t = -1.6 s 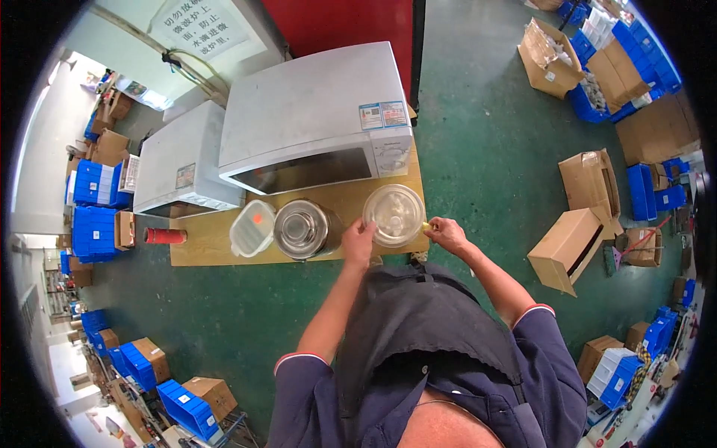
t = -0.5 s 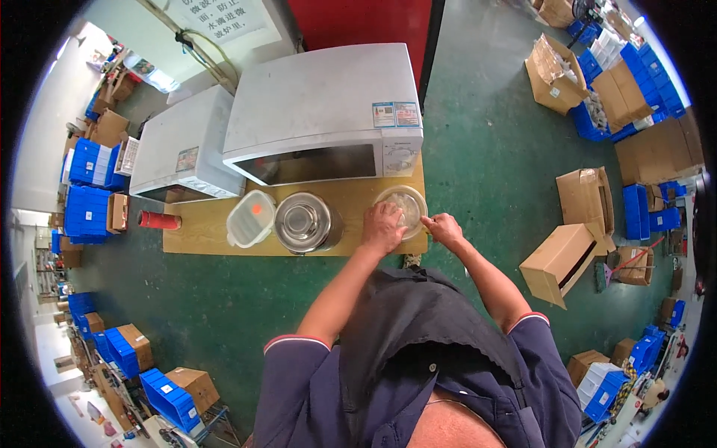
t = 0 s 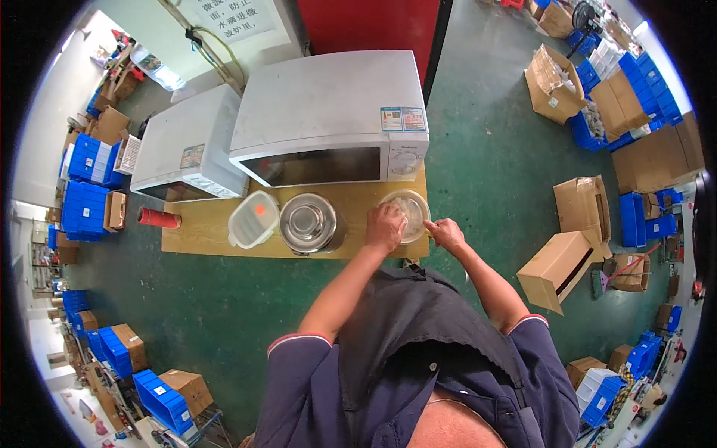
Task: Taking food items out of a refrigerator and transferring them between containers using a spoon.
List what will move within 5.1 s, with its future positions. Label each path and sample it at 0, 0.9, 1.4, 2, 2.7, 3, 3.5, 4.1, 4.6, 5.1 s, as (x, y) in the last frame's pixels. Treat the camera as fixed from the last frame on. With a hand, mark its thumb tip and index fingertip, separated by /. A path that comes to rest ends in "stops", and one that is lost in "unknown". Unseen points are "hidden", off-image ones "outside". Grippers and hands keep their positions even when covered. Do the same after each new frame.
stainless steel lidded pot with handle: (310, 224) (312, 224) (290, 226) (235, 276) (457, 271) (541, 260) (582, 209) (578, 104) (537, 65) (507, 61)
round plastic bowl with yellow handle: (404, 215) (400, 216) (389, 219) (335, 220) stops
metal spoon: (467, 278) (454, 283) (459, 285) hidden hidden hidden hidden hidden hidden (475, 18)
black-framed glass refrigerator door: hidden hidden hidden hidden hidden (456, 9) (456, 9) (456, 9) (456, 9) outside
left hand: (404, 225)/(404, 215) (286, 236)/(295, 235) (291, 211)/(295, 217) (249, 284)/(250, 272) (403, 269)/(402, 254) (495, 227)/(496, 227) (563, 178)/(559, 185) (557, 108)/(560, 118) (523, 76)/(523, 83) (492, 78)/(493, 84)
right hand: (426, 221)/(433, 236) (433, 230)/(436, 226) (420, 236)/(425, 236) (371, 229)/(379, 227) (468, 287)/(467, 289) (504, 334)/(502, 334) (562, 215)/(554, 215) (551, 111)/(546, 121) (527, 70)/(524, 70) (464, 34)/(454, 29)

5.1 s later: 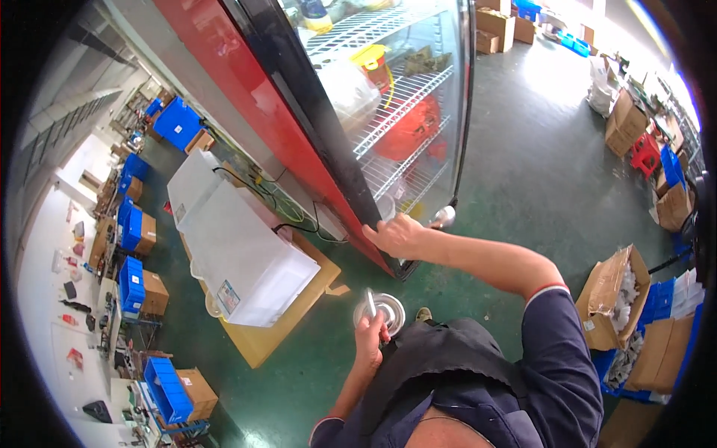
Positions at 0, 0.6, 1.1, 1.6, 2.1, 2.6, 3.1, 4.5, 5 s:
stainless steel lidded pot with handle: (381, 315) (386, 333) (410, 326) (409, 333) (443, 288) (456, 238) (445, 198) (439, 196) (432, 189)
metal spoon: (441, 218) (429, 192) (417, 162) (538, 209) hidden hidden hidden (626, 256) (630, 259)
black-framed glass refrigerator door: (381, 112) (390, 119) (394, 113) (465, 134) (580, 155) (568, 144) (550, 150) (546, 193) (542, 183)
left hand: (378, 312)/(382, 317) (372, 328)/(377, 333) (394, 324)/(400, 331) (403, 326)/(404, 331) (437, 285)/(436, 290) (449, 236)/(451, 241) (445, 200)/(440, 203) (423, 196)/(417, 199) (435, 198)/(428, 204)
right hand: (385, 243)/(376, 231) (376, 218)/(353, 202) (359, 197)/(341, 185) (479, 240)/(472, 232) (587, 233)/(597, 225) (612, 223)/(617, 220) (627, 217)/(633, 215) (642, 223)/(645, 213) (645, 216)/(650, 215)

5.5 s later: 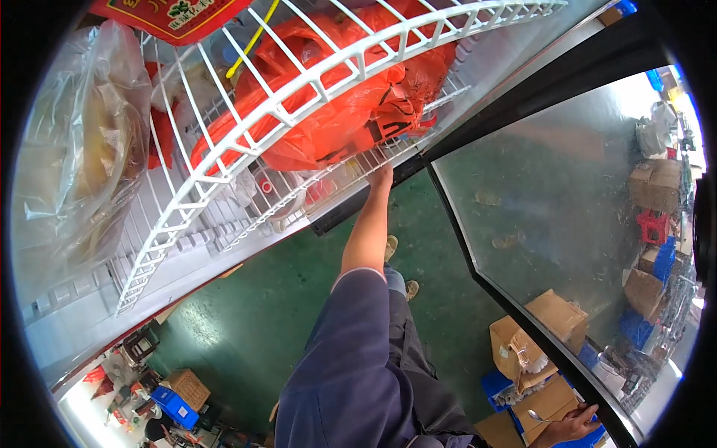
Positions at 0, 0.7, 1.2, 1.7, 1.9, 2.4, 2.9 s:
stainless steel lidded pot with handle: (381, 148) (369, 136) (369, 136) (369, 136) hidden hidden hidden
metal spoon: (542, 419) (529, 421) hidden hidden hidden (284, 377) (234, 379)
black-framed glass refrigerator door: (549, 224) (549, 227) (573, 386) outside outside (141, 396) (163, 355)
left hand: (381, 147)/(364, 136) (371, 226)/(366, 218) (312, 337)/(311, 334) (290, 356)/(290, 351) (268, 361)/(268, 354) (250, 393)/(252, 392) (252, 372)/(252, 371)
right hand: (596, 398)/(598, 398) (578, 404)/(586, 402) (509, 430)/(528, 428) outside (344, 439)/(369, 438) (211, 344)/(203, 319) (189, 341)/(182, 330)

